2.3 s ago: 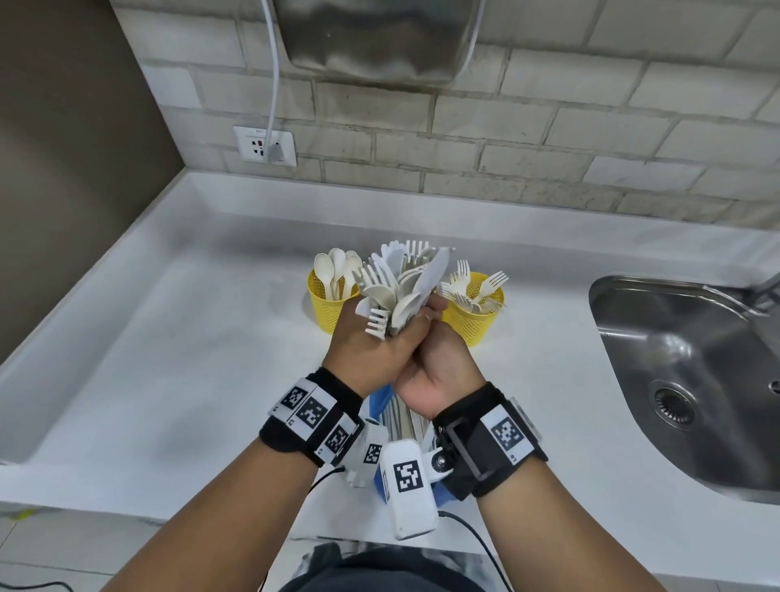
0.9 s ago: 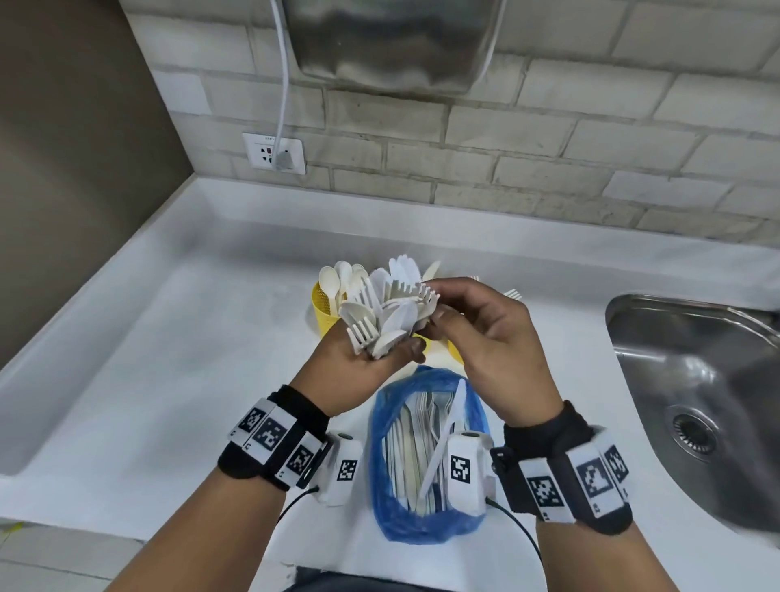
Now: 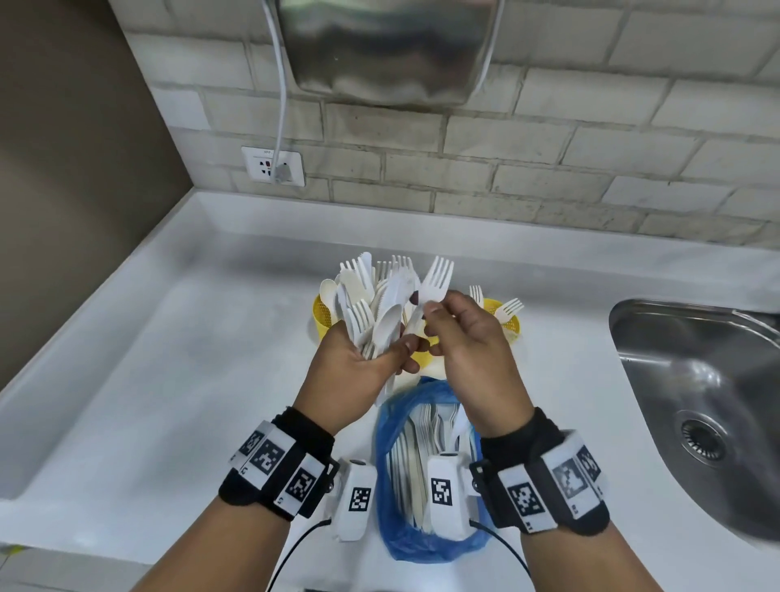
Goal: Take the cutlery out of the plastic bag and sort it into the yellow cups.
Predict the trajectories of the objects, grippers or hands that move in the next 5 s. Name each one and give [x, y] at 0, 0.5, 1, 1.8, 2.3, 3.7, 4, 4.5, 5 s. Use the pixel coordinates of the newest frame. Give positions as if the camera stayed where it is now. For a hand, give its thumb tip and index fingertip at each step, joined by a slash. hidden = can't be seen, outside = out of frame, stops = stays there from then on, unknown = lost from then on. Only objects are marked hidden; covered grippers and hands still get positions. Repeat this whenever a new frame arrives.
bunch of mixed white plastic cutlery: [372, 320] [369, 318] [387, 318] [381, 320] [397, 325] [397, 306] [396, 304] [382, 310] [375, 318]
bunch of white plastic forks: [428, 295] [460, 287] [440, 283] [498, 266] [478, 269] [529, 259] [544, 230] [481, 254] [481, 264]
left hand: [408, 336]/[410, 333] [406, 340]/[405, 339] [425, 340]/[428, 344] [418, 345]/[416, 356] [430, 363]/[424, 370] [431, 323]/[424, 353] [429, 326]/[414, 351] [424, 338]/[413, 352] [417, 350]/[402, 369]
right hand: [427, 303]/[415, 314] [460, 281]/[453, 280] [426, 296]/[426, 328] [489, 261]/[464, 268] [441, 281]/[430, 286] [508, 241]/[486, 272] [515, 227]/[493, 250] [426, 277]/[426, 281] [426, 283]/[419, 292]

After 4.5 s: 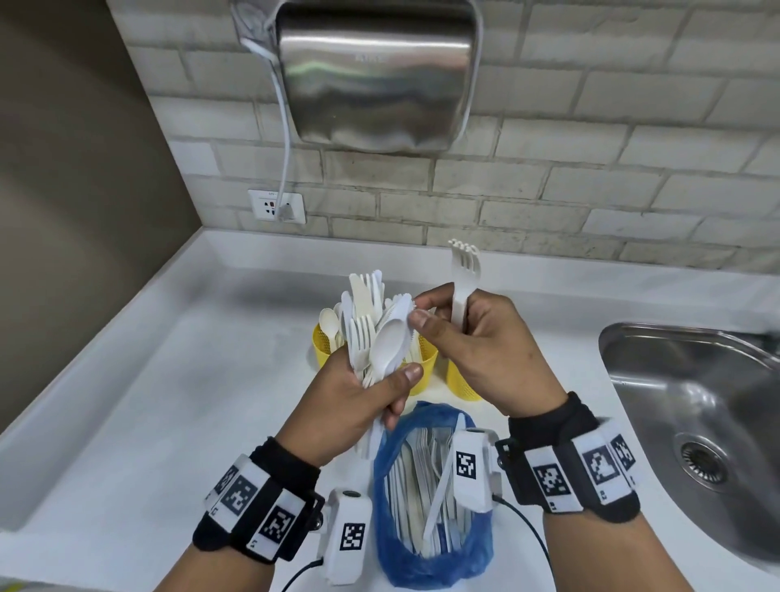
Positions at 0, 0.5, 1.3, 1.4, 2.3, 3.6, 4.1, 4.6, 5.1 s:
bunch of mixed white plastic cutlery: [375, 342] [369, 349] [385, 355] [384, 358] [385, 365] [405, 353] [392, 322] [393, 333] [402, 343]
bunch of white plastic forks: [462, 288] [462, 296] [487, 301] [485, 301] [473, 308] [553, 284] [471, 305] [464, 303] [492, 315]
left hand: [415, 367]/[405, 381] [408, 378]/[395, 397] [414, 381]/[412, 398] [414, 382]/[411, 401] [404, 377]/[412, 387] [424, 385]/[427, 372] [404, 344]/[388, 311] [398, 361]/[376, 340] [402, 373]/[384, 352]
right hand: [414, 310]/[413, 313] [414, 315]/[407, 324] [436, 299]/[426, 308] [434, 305]/[426, 317] [447, 305]/[448, 319] [546, 272]/[526, 280] [420, 317]/[434, 331] [420, 321]/[425, 319] [446, 315]/[451, 333]

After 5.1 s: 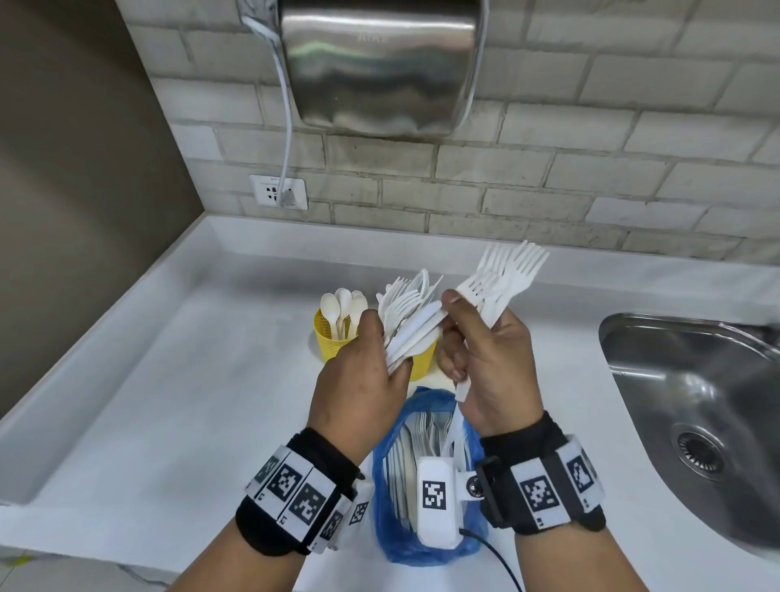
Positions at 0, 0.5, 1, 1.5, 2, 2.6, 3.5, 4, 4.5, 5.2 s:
bunch of mixed white plastic cutlery: [406, 323] [407, 329] [396, 322] [394, 326] [402, 318] [396, 350] [385, 365] [383, 370] [388, 326] [395, 333]
bunch of white plastic forks: [495, 297] [564, 271] [447, 290] [573, 276] [512, 282] [476, 329] [482, 286] [468, 312] [510, 280] [480, 282]
left hand: [405, 352]/[387, 331] [409, 354]/[387, 334] [399, 346]/[382, 331] [390, 350]/[369, 329] [412, 341]/[415, 340] [421, 374]/[417, 363] [417, 353]/[435, 352] [416, 357]/[429, 347] [414, 336]/[427, 344] [380, 351]/[391, 324]
right hand: [449, 296]/[453, 313] [539, 258]/[520, 291] [407, 310]/[412, 327] [512, 268]/[518, 292] [471, 277]/[468, 290] [428, 317]/[427, 322] [422, 279]/[435, 293] [414, 310]/[420, 322] [461, 275]/[459, 285] [439, 301]/[437, 297]

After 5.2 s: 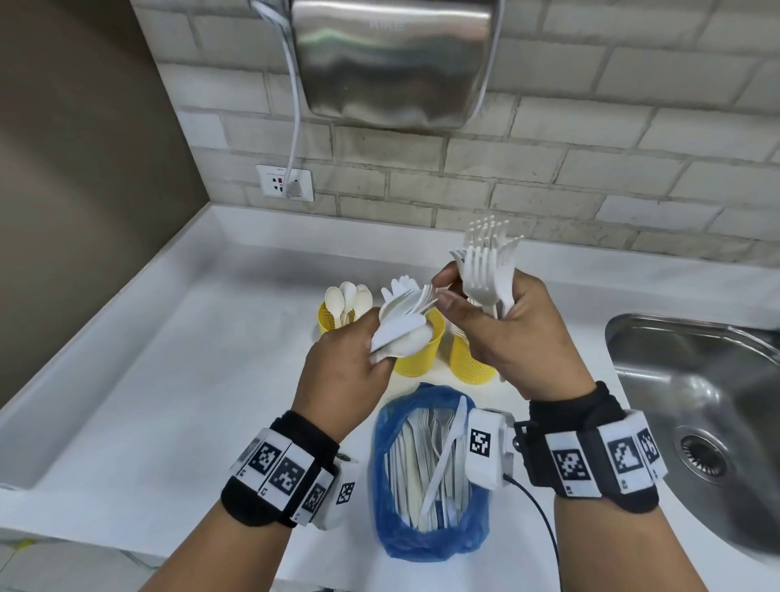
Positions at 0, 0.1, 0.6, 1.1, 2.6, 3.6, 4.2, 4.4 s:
bunch of mixed white plastic cutlery: [400, 328] [400, 316] [407, 330] [407, 328] [382, 340] [380, 322] [397, 319] [386, 329]
bunch of white plastic forks: [489, 278] [485, 272] [490, 278] [506, 273] [475, 288] [521, 275] [545, 289] [577, 276]
left hand: [385, 346]/[395, 320] [377, 340]/[383, 307] [365, 356]/[379, 321] [370, 362]/[373, 322] [417, 328]/[432, 326] [409, 322]/[429, 342] [420, 329]/[443, 334] [411, 325]/[434, 341]
right hand: [446, 297]/[444, 293] [445, 285]/[445, 285] [451, 298]/[457, 309] [468, 285]/[471, 306] [440, 270]/[434, 279] [472, 270]/[475, 277] [526, 262]/[507, 277] [553, 248]/[533, 272]

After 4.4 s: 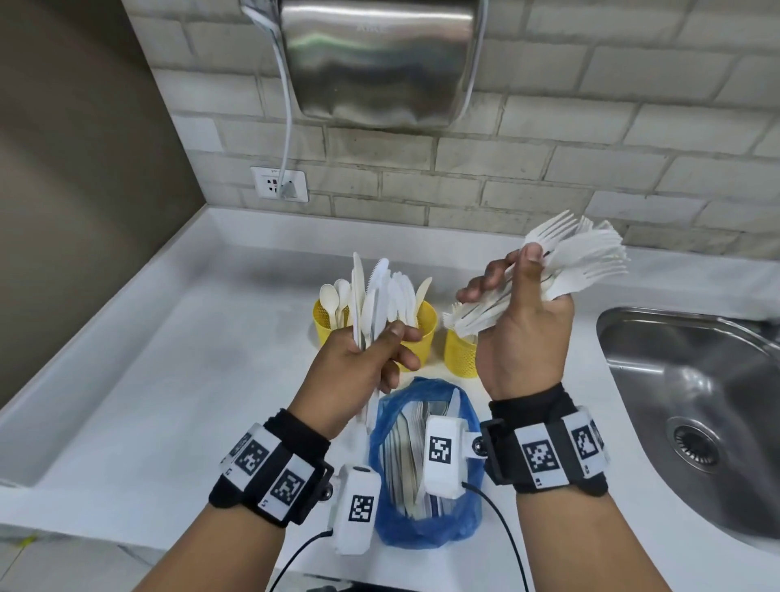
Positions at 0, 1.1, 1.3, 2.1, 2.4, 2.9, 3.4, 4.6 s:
bunch of mixed white plastic cutlery: [370, 327] [354, 303] [353, 316] [345, 348] [344, 349] [334, 336] [358, 324] [378, 310]
bunch of white plastic forks: [548, 271] [429, 369] [423, 367] [460, 300] [428, 301] [439, 299] [467, 305] [504, 290]
left hand: [395, 322]/[417, 338] [400, 306]/[412, 307] [397, 323]/[405, 322] [377, 344]/[392, 349] [380, 349]/[396, 348] [372, 333]/[385, 331] [394, 318]/[409, 323] [406, 315]/[417, 313]
right hand: [526, 245]/[506, 268] [395, 351]/[385, 356] [389, 350]/[379, 355] [413, 282]/[426, 326] [377, 289]/[386, 319] [401, 284]/[393, 303] [417, 282]/[420, 306] [480, 296]/[490, 305]

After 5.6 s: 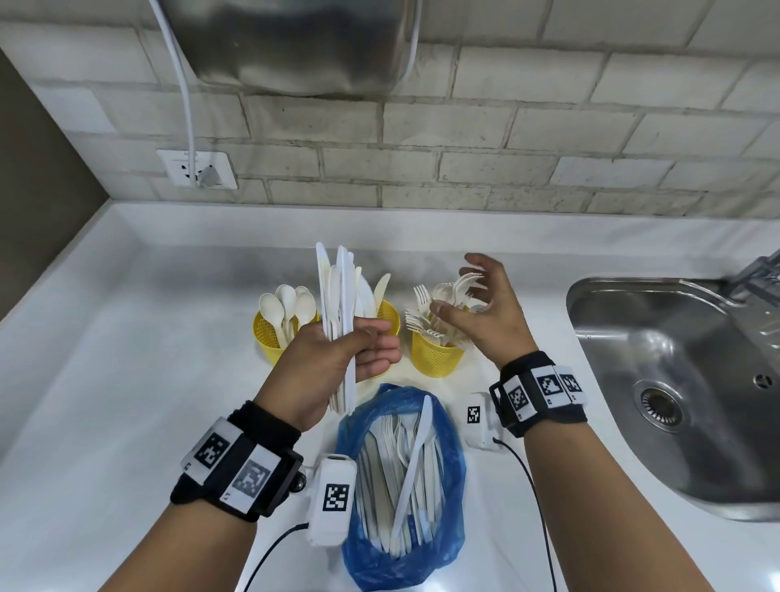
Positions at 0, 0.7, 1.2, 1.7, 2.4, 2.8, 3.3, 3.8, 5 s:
bunch of mixed white plastic cutlery: [340, 325] [368, 324] [369, 316] [361, 324] [354, 319] [356, 313] [361, 319] [362, 313] [369, 310]
bunch of white plastic forks: [456, 303] hidden hidden hidden hidden [441, 325] stops
bunch of white plastic knives: hidden hidden [400, 298] [390, 298] [406, 307] [506, 263] [429, 253] [452, 236] [540, 249]
left hand: [372, 332]/[386, 328] [398, 328]/[423, 323] [400, 323]/[408, 351] [388, 333]/[419, 333] [382, 326]/[402, 337] [380, 325]/[413, 317] [393, 334]/[400, 361] [387, 320]/[421, 331] [393, 322]/[421, 332]
right hand: [433, 307]/[465, 262] [444, 287]/[449, 259] [414, 282]/[407, 283] [406, 270]/[396, 274] [414, 275]/[394, 289] [538, 223]/[507, 239] [381, 263]/[401, 300] [430, 239]/[443, 289] [549, 222]/[519, 229]

